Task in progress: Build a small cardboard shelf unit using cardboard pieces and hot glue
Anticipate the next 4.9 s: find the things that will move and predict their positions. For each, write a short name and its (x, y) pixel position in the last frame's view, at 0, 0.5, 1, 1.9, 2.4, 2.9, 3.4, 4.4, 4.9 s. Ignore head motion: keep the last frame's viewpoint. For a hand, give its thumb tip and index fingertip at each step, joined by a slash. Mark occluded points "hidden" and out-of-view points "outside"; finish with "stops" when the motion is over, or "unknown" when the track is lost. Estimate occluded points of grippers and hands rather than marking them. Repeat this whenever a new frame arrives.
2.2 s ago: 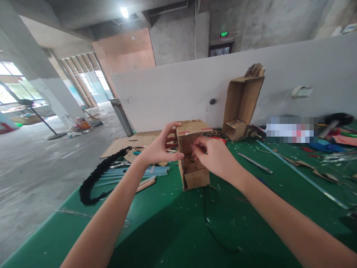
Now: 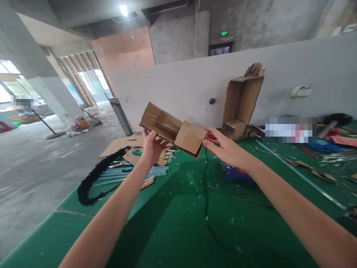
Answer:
small cardboard shelf unit with black cord: (173, 131) (174, 131) (176, 129) (172, 129) (171, 129) (177, 137) (181, 149) stops
left hand: (157, 131)/(154, 126) (158, 132)/(152, 124) (161, 133)/(145, 118) (152, 130)/(149, 120) (156, 131)/(145, 115) (165, 132)/(153, 112) (175, 144)/(167, 121) (175, 154)/(174, 127) (175, 151)/(172, 127)
right hand: (203, 141)/(198, 129) (203, 143)/(197, 130) (205, 141)/(201, 125) (205, 132)/(200, 140) (201, 145)/(192, 145) (195, 155)/(191, 157) (190, 167)/(188, 168) (188, 175)/(187, 177) (189, 179)/(188, 177)

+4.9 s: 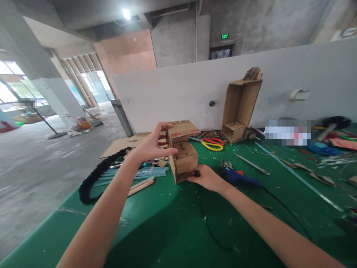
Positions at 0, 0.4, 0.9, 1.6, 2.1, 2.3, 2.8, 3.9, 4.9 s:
small cardboard shelf unit with black cord: (183, 151) (183, 151) (183, 145) (193, 132) (191, 149) (194, 152) (193, 158) stops
left hand: (175, 152)/(172, 129) (175, 152)/(172, 129) (172, 145)/(165, 125) (170, 146)/(162, 132) (158, 156)/(169, 159) (171, 163)/(171, 162) (180, 177)/(180, 177) (186, 142)/(182, 128) (185, 155)/(181, 125)
right hand: (188, 179)/(187, 178) (193, 158)/(196, 153) (192, 157)/(198, 132) (215, 139)/(212, 142) (218, 139)/(221, 137) (218, 136)/(220, 132) (205, 133)/(205, 124) (212, 160)/(209, 158) (204, 175)/(204, 154)

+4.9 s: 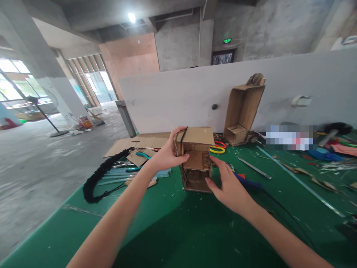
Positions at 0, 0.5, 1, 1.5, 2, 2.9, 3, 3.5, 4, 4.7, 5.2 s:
right hand: (208, 177)/(207, 157) (209, 178)/(209, 160) (209, 179)/(208, 162) (209, 180)/(208, 163) (209, 181)/(208, 163) (208, 171)/(205, 160) (208, 167)/(207, 155) (210, 156)/(213, 146) (207, 171)/(203, 174) (207, 172)/(204, 179) (206, 173)/(205, 179)

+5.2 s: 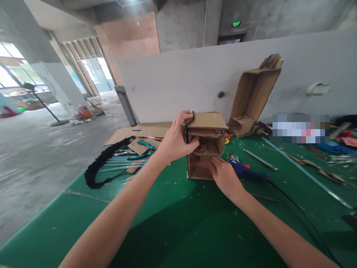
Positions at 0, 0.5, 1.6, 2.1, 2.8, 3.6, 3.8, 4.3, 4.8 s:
left hand: (194, 140)/(195, 118) (193, 140)/(194, 118) (190, 136)/(193, 117) (189, 133)/(193, 117) (190, 134)/(193, 117) stops

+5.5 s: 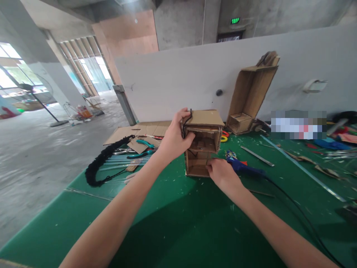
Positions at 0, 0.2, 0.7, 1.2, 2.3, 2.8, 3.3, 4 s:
blue hot glue gun: (240, 167) (240, 167) (238, 162) hidden (233, 170) stops
right hand: (209, 165)/(206, 170) (215, 167)/(213, 172) (248, 169)/(245, 165) unknown

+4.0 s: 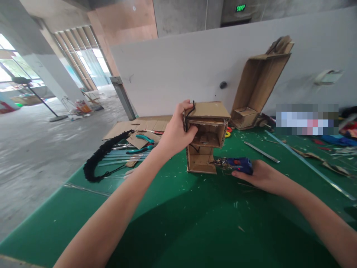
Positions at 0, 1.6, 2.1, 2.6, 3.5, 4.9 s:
blue hot glue gun: (239, 165) (240, 163) (238, 163) (242, 165) (217, 173) (219, 179)
right hand: (231, 173)/(237, 177) (231, 171)/(244, 177) (231, 171)/(241, 177) (238, 170)/(239, 168) (214, 177)/(218, 177) (225, 181)/(220, 175)

